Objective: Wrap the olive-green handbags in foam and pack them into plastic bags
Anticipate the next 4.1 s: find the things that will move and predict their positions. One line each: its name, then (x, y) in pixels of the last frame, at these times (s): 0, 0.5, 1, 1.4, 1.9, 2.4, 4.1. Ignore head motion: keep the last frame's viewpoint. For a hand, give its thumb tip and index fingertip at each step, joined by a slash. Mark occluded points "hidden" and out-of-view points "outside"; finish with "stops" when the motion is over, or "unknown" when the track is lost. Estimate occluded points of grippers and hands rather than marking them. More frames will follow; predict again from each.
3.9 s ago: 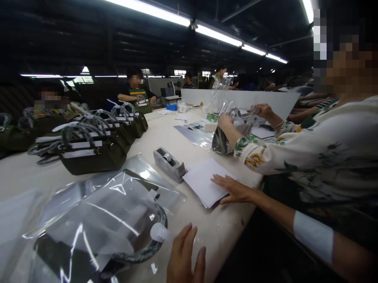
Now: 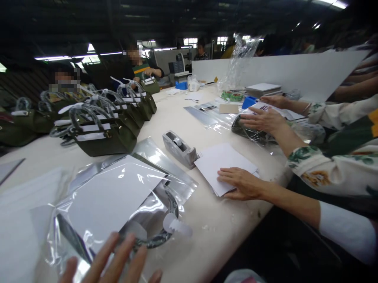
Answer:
white and brown cardboard sheet: (112, 198) (112, 198) (112, 198) (109, 193) (108, 194) (108, 194) (103, 185)
white and brown cardboard sheet: (224, 167) (231, 181) (210, 222) (188, 265) (170, 256) (152, 236) hidden
right hand: (227, 195)/(219, 182) (258, 204)/(241, 195) unknown

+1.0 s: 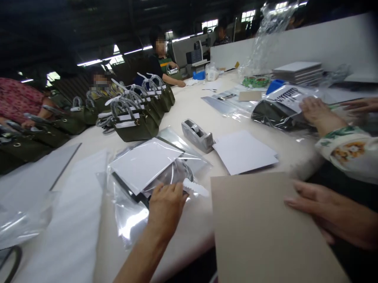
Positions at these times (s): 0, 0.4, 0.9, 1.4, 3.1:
white and brown cardboard sheet: (146, 164) (144, 159) (144, 159) (144, 159) (140, 153)
white and brown cardboard sheet: (221, 182) (203, 209) (189, 204) (175, 194) hidden
left hand: (184, 192)/(183, 186) (180, 183)/(177, 179) (181, 184)/(177, 180) (180, 184)/(176, 181) (136, 170)/(131, 177)

